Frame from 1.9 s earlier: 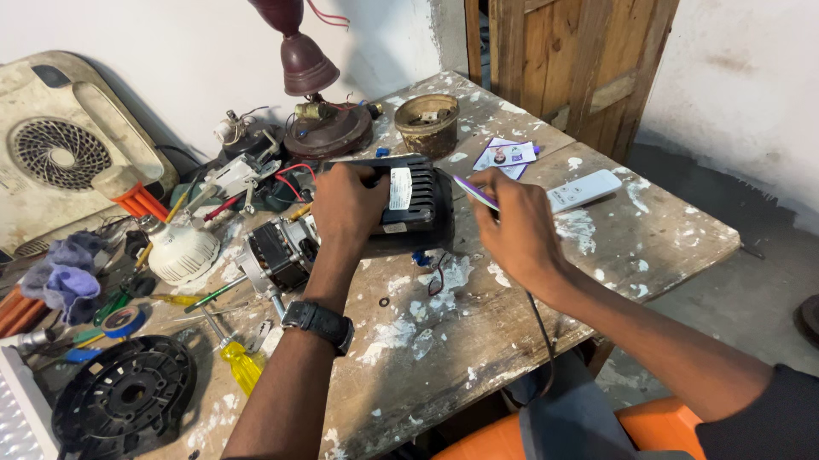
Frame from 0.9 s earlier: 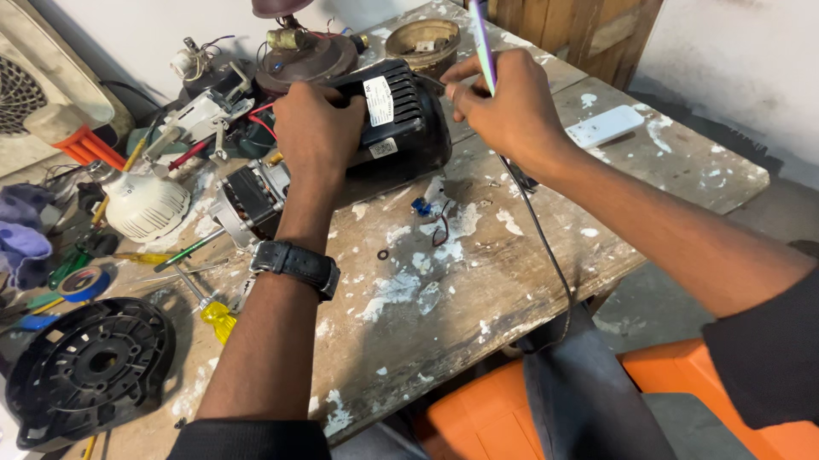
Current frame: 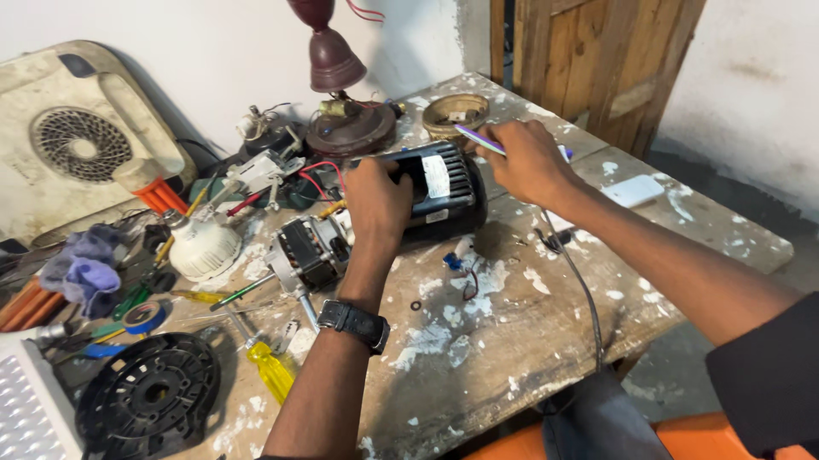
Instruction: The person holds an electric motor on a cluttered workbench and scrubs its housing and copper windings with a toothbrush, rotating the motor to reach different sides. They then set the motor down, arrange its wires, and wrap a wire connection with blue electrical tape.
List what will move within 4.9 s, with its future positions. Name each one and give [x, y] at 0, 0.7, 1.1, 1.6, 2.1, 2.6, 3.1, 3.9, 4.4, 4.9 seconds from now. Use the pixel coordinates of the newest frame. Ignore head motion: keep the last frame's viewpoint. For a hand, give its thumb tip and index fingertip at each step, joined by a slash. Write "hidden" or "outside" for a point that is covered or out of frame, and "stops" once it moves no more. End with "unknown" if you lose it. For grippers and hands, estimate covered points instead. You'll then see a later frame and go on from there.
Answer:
purple toothbrush: [496, 148] [484, 216] [529, 166] [566, 170] [621, 154] [647, 129] [618, 150] [457, 231] [429, 193] [430, 180]
black plastic motor housing: [422, 192] [417, 212] [441, 176] [463, 161] [509, 150] [535, 128] [516, 152] stops
black power cord: [578, 279] [602, 317] [609, 281] [619, 290] [406, 158] [394, 149] [379, 150] [379, 159] [392, 159] [387, 186]
left hand: [406, 175]/[397, 166] [402, 189]/[402, 183] [419, 168]/[418, 156] [393, 168]/[395, 157] [369, 168]/[372, 165] [315, 193]/[321, 187] [293, 190]/[293, 187] [317, 200]/[322, 195] [367, 212]/[368, 197] [389, 241]/[388, 226]
right hand: [481, 148]/[477, 143] [454, 252]/[419, 203] [492, 216]/[464, 183] [521, 182]/[493, 167] [562, 175]/[522, 159] [587, 177]/[560, 132] [559, 197]/[536, 153] [459, 236]/[410, 204] [420, 202]/[421, 190] [419, 203]/[420, 193]

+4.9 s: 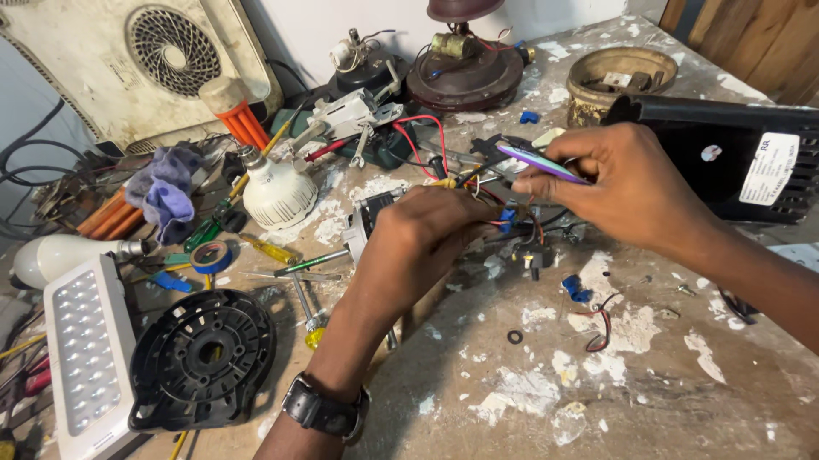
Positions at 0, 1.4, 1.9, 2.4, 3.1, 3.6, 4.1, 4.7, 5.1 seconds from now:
purple toothbrush: [557, 169] [542, 227] [556, 249] [595, 217] [544, 354] [579, 363] stops
black power cord: [493, 162] [523, 147] [533, 144] [541, 140] [525, 119] [545, 128] [550, 125] [544, 137] [542, 134]
crumpled strip of blue tape: [508, 218] hidden [509, 212] [512, 219] [512, 219] [505, 188] [525, 194] [533, 192] [531, 206]
left hand: [483, 236]/[486, 216] [487, 190]/[488, 179] [481, 180]/[487, 175] [500, 193]/[495, 177] [485, 206]/[486, 163] [480, 195]/[477, 179] [499, 204]/[499, 187] [485, 192]/[480, 178] [494, 196]/[489, 178]
right hand: [529, 191]/[531, 177] [515, 231]/[508, 203] [546, 219]/[526, 205] [553, 225]/[543, 225] [511, 395]/[507, 356] [531, 216]/[538, 191] [539, 207]/[526, 185] [557, 196]/[548, 177] [558, 214]/[548, 199]

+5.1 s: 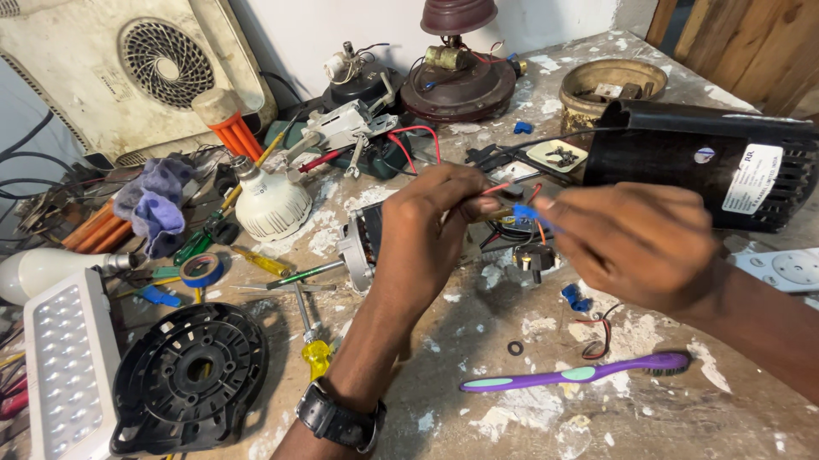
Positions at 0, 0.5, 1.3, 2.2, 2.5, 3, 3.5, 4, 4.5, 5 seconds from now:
black plastic motor housing: [704, 164] [704, 164] [713, 166] [706, 174] [710, 180] stops
black power cord: [537, 142] [527, 154] [531, 145] [526, 150] [524, 152] [526, 156] [528, 156] [529, 156] [529, 155] [531, 138]
crumpled strip of blue tape: [529, 213] [525, 219] [556, 168] [593, 287] stops
left hand: [491, 204]/[486, 187] [517, 223]/[517, 203] [505, 212]/[505, 193] [501, 219]/[504, 201] [505, 223]/[507, 203] [511, 212]/[514, 201] [512, 205]/[513, 193] [513, 209]/[515, 200] [483, 177]/[500, 177] [472, 182]/[481, 163]
right hand: [556, 222]/[545, 207] [561, 228]/[537, 224] [593, 174]/[571, 169] [547, 244]/[546, 211] [536, 225]/[530, 202] [546, 212]/[533, 196] [545, 215]/[537, 196] [544, 214]/[546, 193] [548, 205]/[547, 169] [550, 216]/[536, 194]

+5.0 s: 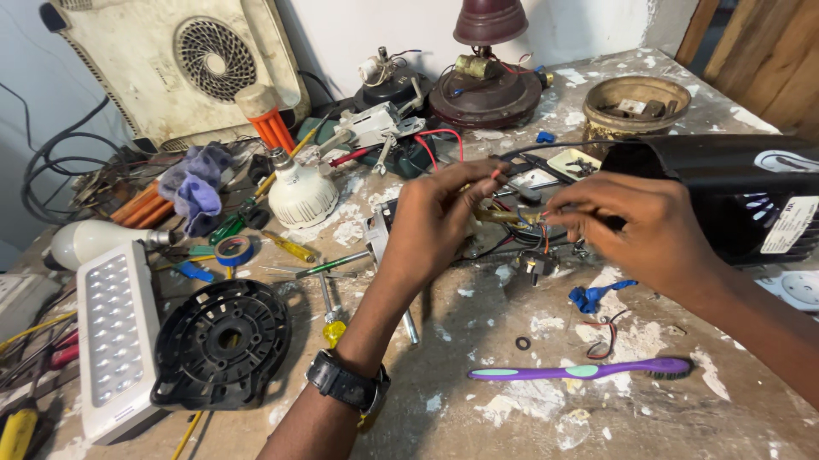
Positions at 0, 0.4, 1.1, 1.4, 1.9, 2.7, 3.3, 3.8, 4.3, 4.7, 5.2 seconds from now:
roll of blue electrical tape: [234, 249] [234, 249] [234, 249] [234, 249] [231, 233] [520, 155] [527, 157] [517, 187] [564, 173] [564, 177] [564, 185]
black power cord: [550, 146] [517, 176] stops
left hand: [492, 186]/[501, 168] [442, 215]/[447, 185] [382, 284]/[380, 260] [335, 282]/[329, 268] [324, 290]/[314, 278] [492, 166]/[489, 136] [504, 185]/[490, 153] [503, 197]/[504, 170] [546, 221]/[540, 185] [537, 218]/[535, 181] [544, 236]/[529, 192]
right hand: [565, 223]/[553, 201] [570, 204]/[566, 182] [415, 239]/[402, 218] [296, 236]/[272, 229] [256, 247]/[246, 226] [531, 155]/[517, 147] [551, 160]/[524, 145] [552, 218]/[545, 186] [563, 203]/[570, 179] [566, 211]/[561, 179] [558, 221]/[561, 183]

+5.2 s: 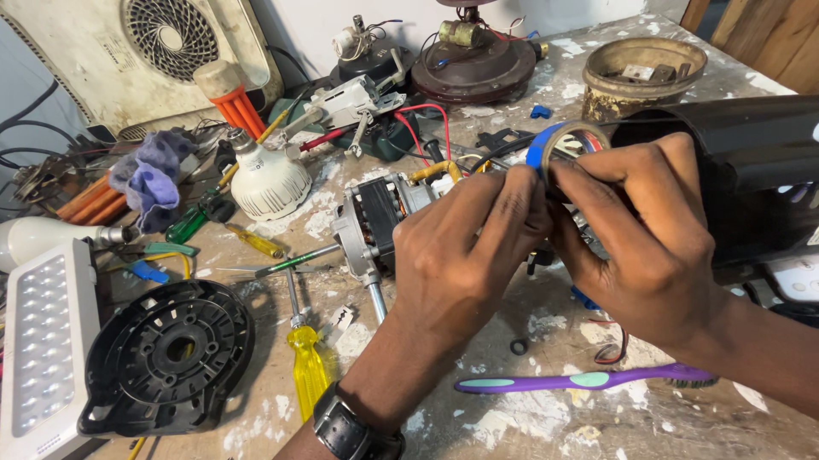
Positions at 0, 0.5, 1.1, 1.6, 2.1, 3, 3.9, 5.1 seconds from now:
roll of blue electrical tape: [568, 155] [576, 148] [586, 151] [579, 155] [586, 151] [581, 156] [601, 120] [622, 106]
left hand: [542, 222]/[524, 169] [535, 203]/[530, 162] [540, 226]/[534, 173] [526, 188]/[508, 140] [541, 200]/[528, 165] [525, 184]/[512, 143] [523, 205]/[520, 174] [498, 172]/[496, 148]
right hand: [558, 203]/[561, 159] [567, 183]/[569, 154] [566, 194]/[569, 163] [571, 193]/[567, 167] [571, 182]/[570, 161] [557, 193]/[581, 177] [572, 156]/[606, 136] [625, 138]/[607, 114]

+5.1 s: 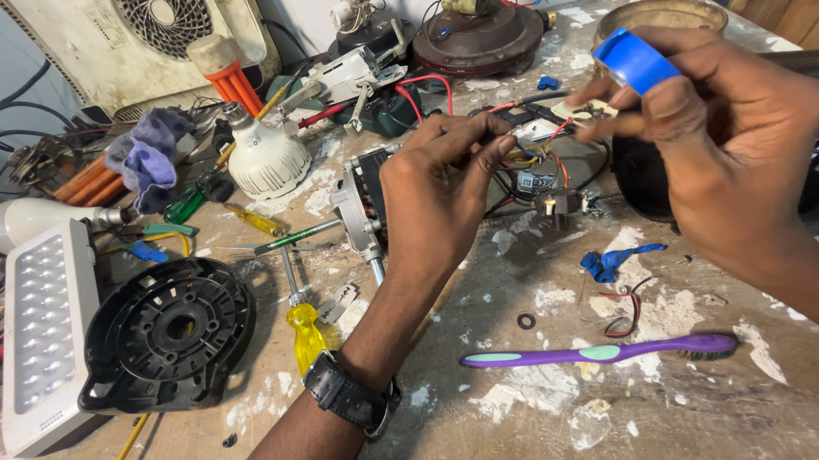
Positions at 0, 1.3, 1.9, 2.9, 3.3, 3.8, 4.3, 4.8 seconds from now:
roll of blue electrical tape: [637, 66] [572, 137] [570, 141] [568, 145] [560, 137] [562, 155] [532, 178] [535, 205]
left hand: [503, 145]/[501, 119] [512, 153]/[507, 125] [513, 156]/[515, 119] [515, 163]/[515, 126] [508, 150]/[505, 122] [503, 147]/[498, 126] [500, 146]/[504, 121] [512, 163]/[517, 144]
right hand: [640, 100]/[620, 77] [553, 174]/[565, 140] [552, 179]/[560, 142] [549, 183]/[559, 143] [548, 183]/[562, 153] [560, 207]/[563, 179] [570, 151]/[549, 118] [546, 163]/[538, 139]

